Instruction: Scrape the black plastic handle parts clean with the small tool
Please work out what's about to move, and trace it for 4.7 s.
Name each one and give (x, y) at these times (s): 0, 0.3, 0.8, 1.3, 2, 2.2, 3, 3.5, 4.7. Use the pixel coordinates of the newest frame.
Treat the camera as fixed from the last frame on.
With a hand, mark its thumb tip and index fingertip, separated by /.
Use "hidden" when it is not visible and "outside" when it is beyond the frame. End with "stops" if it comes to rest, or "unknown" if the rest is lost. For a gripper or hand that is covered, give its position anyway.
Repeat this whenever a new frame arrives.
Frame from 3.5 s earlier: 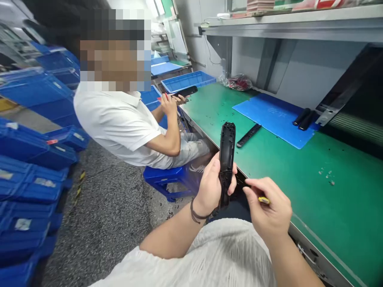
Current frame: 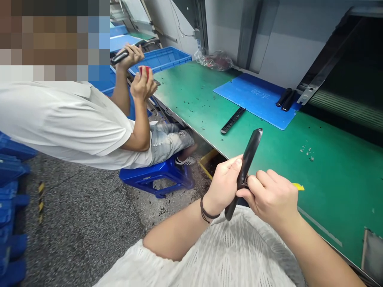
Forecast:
black plastic handle part: (244, 173) (241, 166) (222, 162) (200, 153) (221, 197) (220, 197) (232, 194) (234, 199) (237, 204)
small yellow scraping knife: (296, 187) (286, 192) (277, 197) (264, 196) (240, 206) (252, 204) (289, 194) (263, 191) (314, 184)
left hand: (243, 156)/(250, 170) (238, 151)/(247, 161) (217, 143)/(226, 144) (192, 140)/(202, 139) (222, 178)/(218, 188) (220, 174)/(218, 190) (228, 174)/(226, 192) (236, 178)/(238, 196) (245, 174)/(240, 197)
right hand: (237, 190)/(253, 193) (228, 208)/(247, 200) (219, 207)/(239, 206) (237, 185)/(225, 174) (227, 208)/(227, 201) (241, 205)/(237, 206) (230, 211)/(244, 198) (251, 187)/(251, 187) (247, 184)/(263, 188)

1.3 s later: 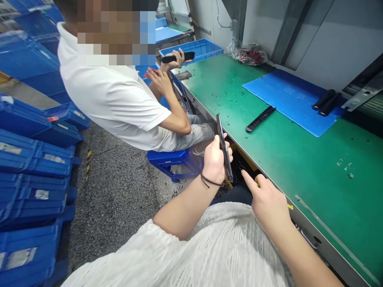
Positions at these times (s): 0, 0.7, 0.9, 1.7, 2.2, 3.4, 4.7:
black plastic handle part: (224, 148) (247, 197) (246, 197) (257, 197) (259, 203) (263, 209) (255, 173)
small yellow scraping knife: (289, 206) (269, 212) (282, 212) (330, 213) (295, 202) (369, 209) (300, 211)
left hand: (218, 134)/(228, 135) (251, 179)/(243, 187) (251, 174)/(242, 189) (257, 175)/(250, 193) (265, 181)/(262, 200) (277, 179)/(265, 201) (256, 130)/(257, 159)
right hand: (258, 188)/(247, 174) (253, 210)/(254, 203) (268, 211)/(262, 210) (256, 214)/(270, 204) (280, 194)/(281, 195) (280, 190)/(293, 198) (239, 215)/(257, 215)

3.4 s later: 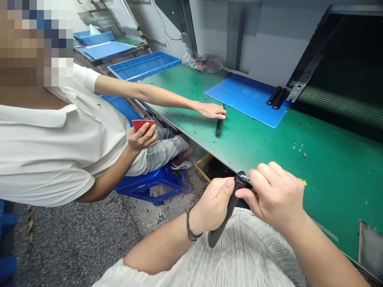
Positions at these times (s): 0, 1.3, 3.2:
black plastic handle part: (228, 209) (219, 175) (214, 170)
small yellow scraping knife: (302, 183) (264, 198) (284, 230)
left hand: (235, 177)/(232, 200) (210, 135)/(220, 162) (202, 175)/(210, 178)
right hand: (237, 187)/(255, 189) (211, 222)/(232, 215) (284, 228)/(273, 216)

